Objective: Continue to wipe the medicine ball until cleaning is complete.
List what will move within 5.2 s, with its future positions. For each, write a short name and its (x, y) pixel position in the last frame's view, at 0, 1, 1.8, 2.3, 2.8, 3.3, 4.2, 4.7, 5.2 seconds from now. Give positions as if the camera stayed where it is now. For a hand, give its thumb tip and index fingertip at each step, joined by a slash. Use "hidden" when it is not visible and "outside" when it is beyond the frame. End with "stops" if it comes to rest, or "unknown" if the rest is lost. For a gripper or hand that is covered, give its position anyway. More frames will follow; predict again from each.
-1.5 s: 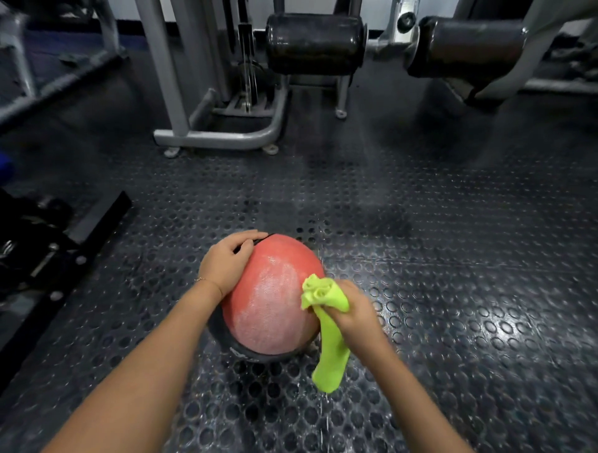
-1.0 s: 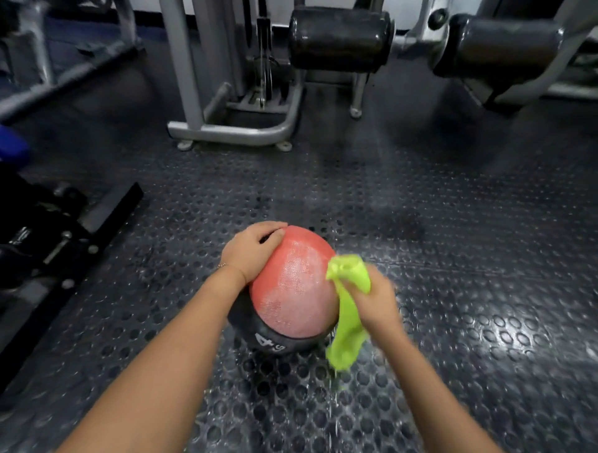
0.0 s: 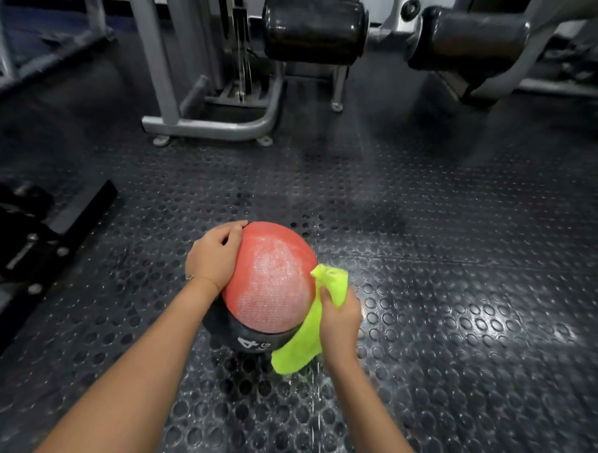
red and black medicine ball: (261, 288) (266, 289) (263, 284) (262, 283) (260, 285) (262, 285) (266, 280) (254, 276) (261, 287)
neon yellow-green cloth: (314, 318) (315, 333) (320, 309) (319, 304) (312, 286) (314, 276) (301, 345) (306, 259) (310, 265)
left hand: (235, 221)/(248, 217) (235, 230)/(249, 224) (234, 227)/(243, 218) (237, 225)/(247, 215) (241, 226)/(252, 217) (245, 224)/(253, 217) (251, 211)/(257, 211) (224, 213)/(231, 210) (248, 225)/(254, 218)
right hand: (320, 287)/(320, 285) (326, 301)/(327, 301) (321, 276)/(322, 278) (315, 265)/(316, 264) (296, 243)/(301, 248) (290, 238)/(295, 243) (314, 342)/(295, 311) (284, 215)/(288, 219) (282, 219)/(287, 227)

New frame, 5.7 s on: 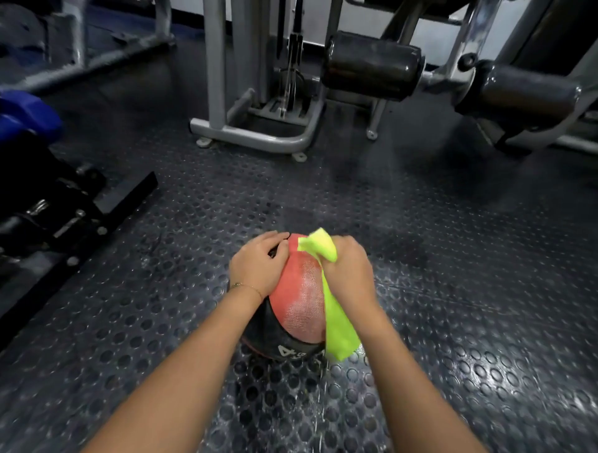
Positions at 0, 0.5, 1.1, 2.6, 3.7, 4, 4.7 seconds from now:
red and black medicine ball: (286, 296) (284, 296) (286, 300) (294, 290) (302, 293) (283, 303) (284, 314)
neon yellow-green cloth: (333, 297) (334, 301) (333, 283) (336, 292) (344, 315) (317, 335) (326, 343)
left hand: (282, 237)/(288, 230) (282, 238)/(290, 229) (280, 235)/(284, 230) (296, 232)/(300, 224) (290, 239)/(295, 228) (289, 240)/(285, 227) (290, 256)/(289, 242)
right hand: (319, 251)/(320, 258) (325, 258)/(325, 260) (315, 238)/(316, 235) (323, 248)/(322, 251) (356, 268)/(356, 275) (317, 325)/(312, 306) (344, 305)/(347, 302)

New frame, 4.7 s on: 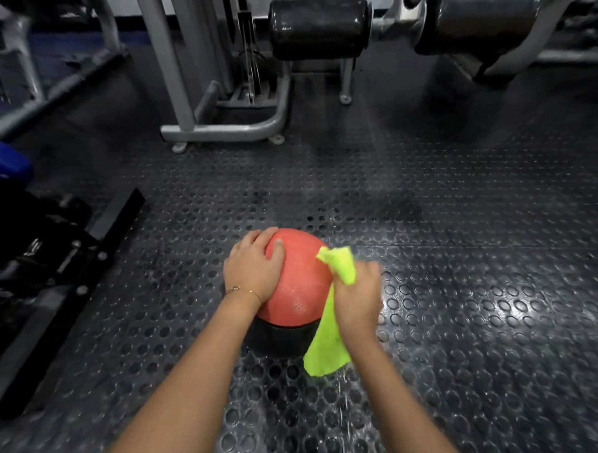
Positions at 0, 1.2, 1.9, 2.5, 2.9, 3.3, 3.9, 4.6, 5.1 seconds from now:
red and black medicine ball: (285, 292) (307, 294) (335, 282) (340, 271) (339, 274) (327, 254) (306, 241) stops
neon yellow-green cloth: (330, 310) (363, 306) (390, 261) (393, 269) (390, 271) (373, 273) (358, 235) (356, 276) (355, 278)
left hand: (277, 237)/(275, 224) (306, 239)/(288, 224) (351, 241)/(337, 214) (349, 222)/(333, 207) (351, 223)/(358, 208) (344, 220)/(355, 204) (288, 194)/(297, 187) (291, 192)/(301, 183) (295, 192)/(304, 185)
right hand: (340, 271)/(342, 268) (360, 254)/(365, 267) (390, 259)/(384, 259) (385, 232)/(378, 229) (379, 235)/(372, 233) (355, 245)/(351, 234) (342, 201)/(343, 202) (348, 248)/(349, 252) (349, 254)/(350, 254)

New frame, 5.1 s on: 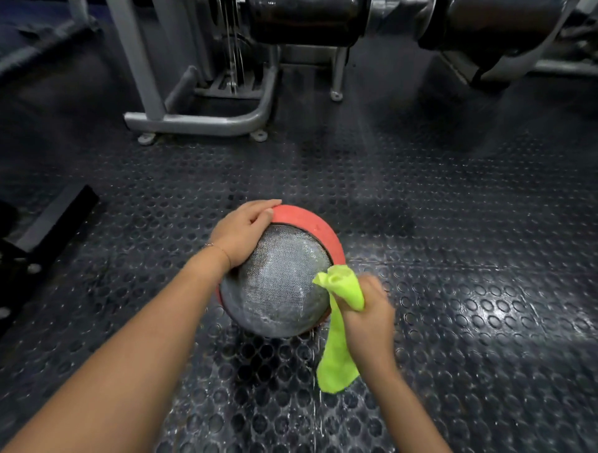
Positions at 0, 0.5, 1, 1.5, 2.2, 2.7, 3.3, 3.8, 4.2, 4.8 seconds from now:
red and black medicine ball: (281, 271) (284, 267) (287, 268) (288, 272) (291, 283) (292, 288) (291, 270) (290, 270) (290, 272) (282, 276)
neon yellow-green cloth: (338, 322) (333, 311) (343, 291) (346, 268) (355, 286) (346, 312) (342, 262) (332, 272) (325, 278) (345, 282)
left hand: (270, 208)/(282, 198) (264, 205)/(270, 197) (273, 207)/(277, 198) (292, 210)/(296, 199) (291, 229)/(289, 213) (283, 235)/(289, 216) (283, 213)/(287, 200) (280, 209)/(289, 198) (274, 208)/(285, 199) (295, 217)/(305, 204)
right hand: (332, 288)/(333, 292) (331, 269)/(332, 273) (337, 251)/(339, 254) (332, 232)/(333, 237) (343, 246)/(349, 261) (333, 279)/(321, 270) (338, 228)/(328, 225) (330, 261)/(316, 249) (324, 269)/(309, 254) (323, 247)/(322, 248)

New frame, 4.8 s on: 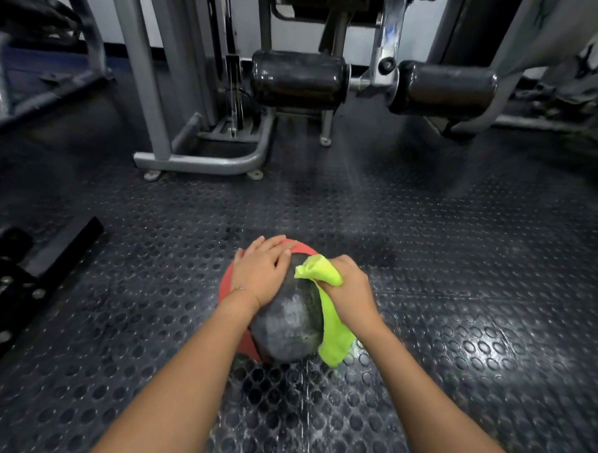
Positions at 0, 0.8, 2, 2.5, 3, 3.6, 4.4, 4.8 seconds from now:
red and black medicine ball: (275, 302) (265, 302) (261, 307) (239, 300) (230, 307) (235, 306) (230, 307) (225, 310)
neon yellow-green cloth: (330, 306) (321, 302) (319, 327) (290, 321) (285, 302) (283, 315) (289, 309) (285, 321)
left hand: (287, 249)/(296, 238) (268, 248)/(280, 241) (278, 248)/(284, 240) (231, 240)/(236, 234) (219, 250)/(227, 243) (231, 248)/(239, 241) (235, 253)/(250, 245) (237, 250)/(243, 243)
right hand: (311, 275)/(310, 276) (311, 265)/(311, 266) (306, 305)/(307, 298) (276, 291)/(278, 290) (271, 279)/(273, 277) (275, 292)/(273, 290) (274, 274)/(277, 275) (271, 285)/(270, 290)

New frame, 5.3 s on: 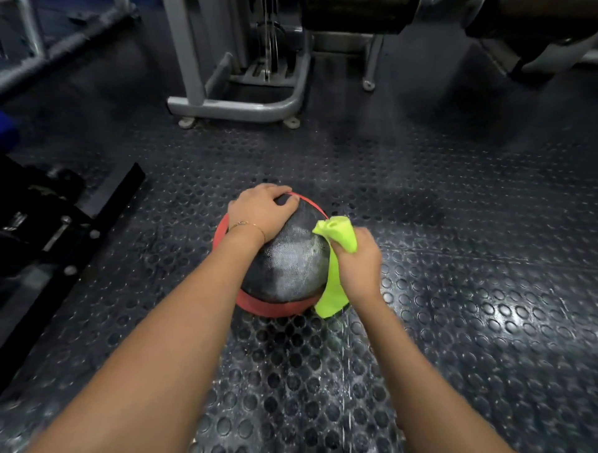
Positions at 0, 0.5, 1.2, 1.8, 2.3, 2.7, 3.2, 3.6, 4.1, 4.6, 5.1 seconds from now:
red and black medicine ball: (274, 253) (273, 253) (275, 250) (274, 255) (263, 253) (259, 256) (261, 254) (261, 256) (269, 259) stops
neon yellow-green cloth: (335, 262) (328, 278) (331, 284) (334, 278) (308, 287) (301, 301) (312, 279) (321, 276) (328, 279) (327, 283) (329, 273)
left hand: (296, 193)/(291, 188) (292, 188)/(285, 187) (289, 184)/(286, 184) (291, 189)/(298, 183) (254, 190)/(260, 185) (240, 196)/(248, 189) (250, 194)/(251, 186) (261, 195)/(267, 186) (279, 200)/(288, 192) stops
right hand: (330, 236)/(329, 235) (331, 248)/(331, 249) (338, 250)/(340, 251) (336, 250)/(338, 250) (307, 272)/(304, 258) (302, 278)/(296, 263) (315, 237)/(316, 236) (319, 233)/(321, 236) (334, 240)/(333, 244) (312, 235)/(333, 214) (322, 226)/(328, 219)

